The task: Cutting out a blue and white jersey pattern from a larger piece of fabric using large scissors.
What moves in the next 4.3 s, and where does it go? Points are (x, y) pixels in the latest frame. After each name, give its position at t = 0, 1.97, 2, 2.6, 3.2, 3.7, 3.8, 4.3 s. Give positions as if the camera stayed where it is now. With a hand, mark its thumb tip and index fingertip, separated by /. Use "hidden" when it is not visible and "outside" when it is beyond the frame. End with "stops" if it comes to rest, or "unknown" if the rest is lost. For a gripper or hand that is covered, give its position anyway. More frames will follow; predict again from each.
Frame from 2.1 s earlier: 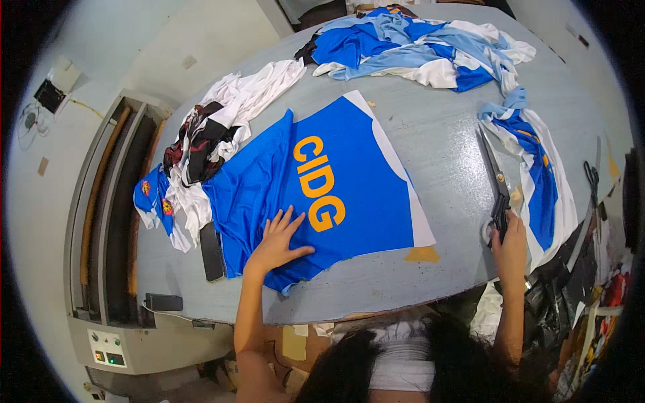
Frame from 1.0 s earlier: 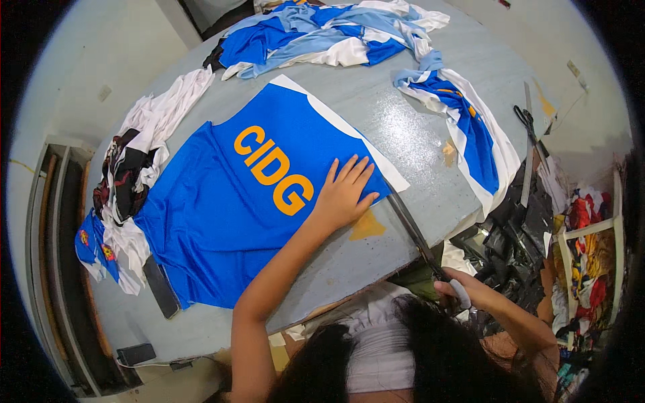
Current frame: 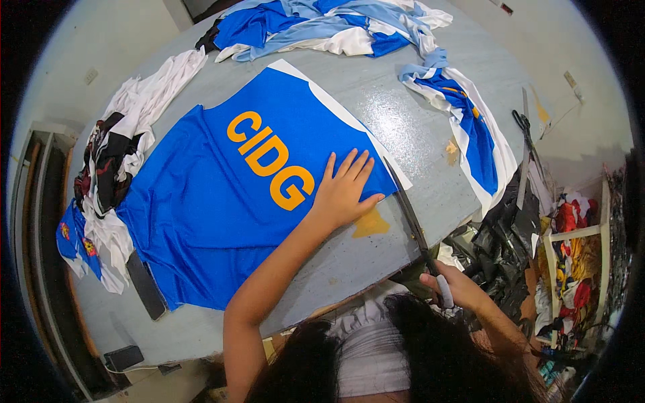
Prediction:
large black tailor scissors: (417, 234) (412, 207) (412, 207) (408, 197) (402, 186) (427, 187) (437, 196) (422, 231)
blue CIDG jersey panel: (244, 191) (244, 192) (244, 192) (243, 193) (237, 191) (231, 190) (231, 200) (234, 193)
right hand: (421, 277)/(427, 280) (415, 247)/(437, 254) (414, 247)/(437, 254) (407, 233)/(429, 239) (401, 213)/(423, 232) (435, 219)/(446, 225) (452, 234)/(460, 233) (447, 262)/(453, 259)

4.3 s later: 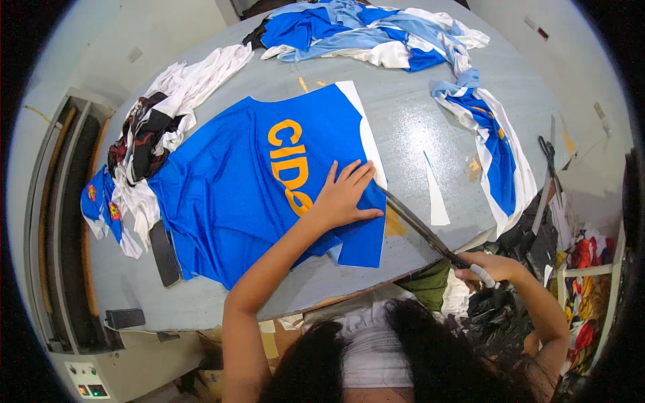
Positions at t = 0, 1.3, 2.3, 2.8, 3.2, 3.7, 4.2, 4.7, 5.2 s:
large black tailor scissors: (435, 242) (426, 232) (416, 237) (409, 231) (413, 236) (400, 229) stops
left hand: (379, 215)/(371, 169) (379, 216)/(356, 159) (367, 198)/(358, 154) (364, 199)/(356, 147) unknown
right hand: (455, 274)/(461, 273) (439, 270)/(457, 268) (422, 276)/(438, 277) (412, 262)/(425, 269) (427, 267)/(440, 276) (406, 258)/(422, 273) (401, 261)/(418, 273) (399, 263)/(416, 274) (397, 268)/(419, 271)

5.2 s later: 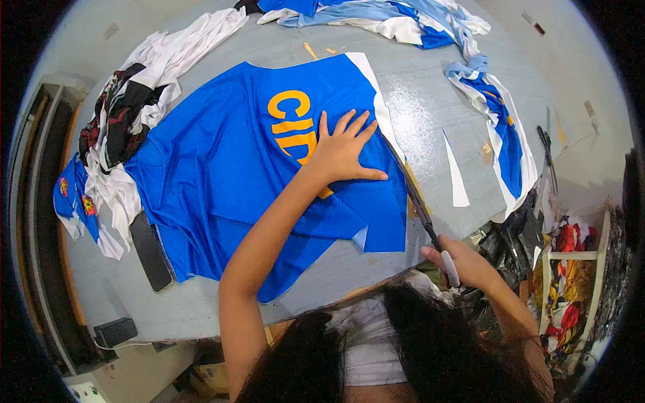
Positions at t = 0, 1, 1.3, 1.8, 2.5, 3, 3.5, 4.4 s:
large black tailor scissors: (420, 208) (408, 188) (407, 193) (404, 183) (400, 171) (402, 172) (397, 155) (391, 150)
blue CIDG jersey panel: (262, 166) hidden hidden (260, 172) (252, 162) (250, 162) (250, 167) (250, 176)
right hand: (424, 251)/(438, 253) (407, 225)/(418, 239) (405, 229)/(417, 240) (398, 214)/(412, 241) (394, 200)/(407, 232) (395, 207)/(410, 233) (395, 209)/(386, 193) (389, 180)/(397, 194)

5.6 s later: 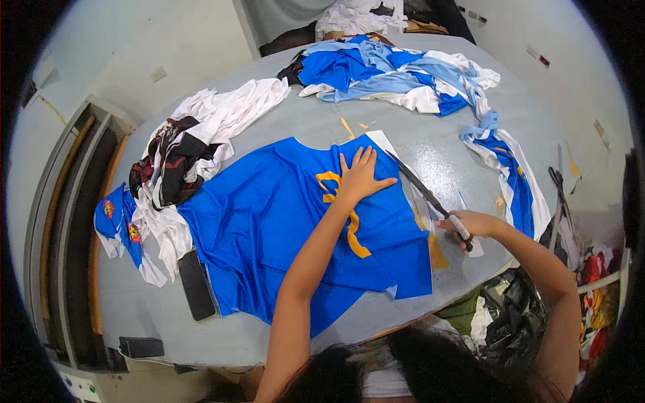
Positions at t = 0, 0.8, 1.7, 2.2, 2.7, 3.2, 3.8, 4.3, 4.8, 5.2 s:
large black tailor scissors: (431, 199) (423, 187) (406, 170) (464, 246) (501, 234) (482, 214) (486, 219) (486, 219) (474, 204) (473, 203)
blue CIDG jersey panel: hidden hidden hidden (299, 222) (306, 230) (297, 230) (376, 258) (351, 114) (345, 62) (345, 62)
white fabric scraps: (474, 245) (474, 245) (474, 245) (474, 245) (495, 252) hidden hidden hidden hidden hidden
right hand: (436, 224)/(451, 236) (429, 212)/(450, 226) (414, 205)/(426, 205) (459, 271)/(455, 295) (493, 279)/(499, 282) (482, 246)/(493, 239) (422, 299)/(415, 253) (482, 223)/(483, 197) (465, 232)/(465, 222) (468, 231)/(467, 219)

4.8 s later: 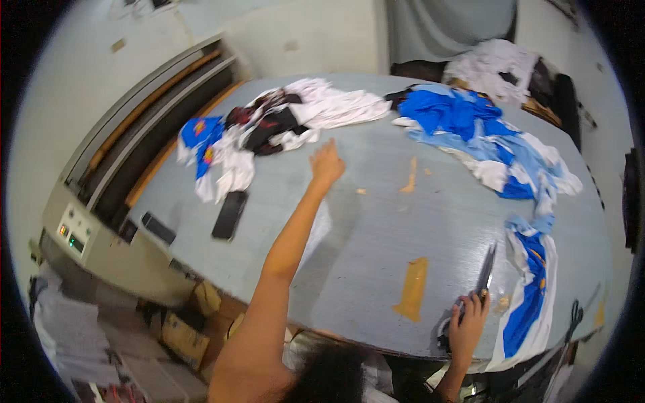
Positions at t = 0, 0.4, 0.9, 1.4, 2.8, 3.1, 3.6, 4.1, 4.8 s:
large black tailor scissors: (480, 290) (478, 289) (479, 289) (479, 291) (567, 322) (569, 303) (558, 301) (560, 289) (560, 289)
large blue and white printed fabric sheet: (528, 287) (528, 287) (528, 287) (528, 287) (525, 303) (507, 298) (430, 270) (438, 272) (394, 301)
left hand: (339, 162)/(331, 139) (245, 214)/(222, 192) (248, 215)/(220, 200) (249, 213)/(220, 198) (511, 322)/(521, 302) (465, 296)/(474, 258) (346, 261)/(339, 243) (465, 204)/(459, 186) (379, 208)/(375, 204)
right hand: (457, 311)/(463, 302) (461, 312)/(466, 301) (463, 312)/(468, 303) (464, 312)/(468, 302) (548, 333)/(564, 321) (557, 310)/(568, 298) (547, 277)/(558, 262) (510, 247)/(528, 238) (500, 286)/(501, 285)

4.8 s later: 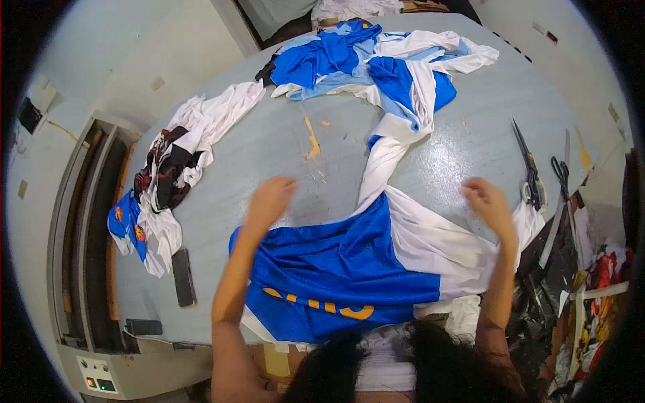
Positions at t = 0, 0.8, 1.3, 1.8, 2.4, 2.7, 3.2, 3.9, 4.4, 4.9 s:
large blue and white printed fabric sheet: (368, 262) (376, 259) (384, 238) (375, 244) (370, 196) (367, 202) (354, 223) (353, 249) (351, 240) (363, 219)
left hand: (297, 187)/(294, 184) (373, 182)/(360, 171) (264, 162)/(266, 153) (178, 167)/(189, 165) (239, 150)/(234, 147) (238, 184)/(233, 187) (218, 225)/(222, 225) (268, 225)/(256, 203) (305, 209)/(293, 190) (297, 153)/(287, 144)
right hand: (465, 192)/(466, 189) (459, 218)/(466, 205) (524, 190)/(530, 184) (572, 165)/(564, 160) (497, 134)/(507, 126) (504, 148)/(511, 134) (512, 192)/(519, 175) (459, 325)/(457, 322) (481, 256)/(483, 238) (434, 149)/(440, 134)

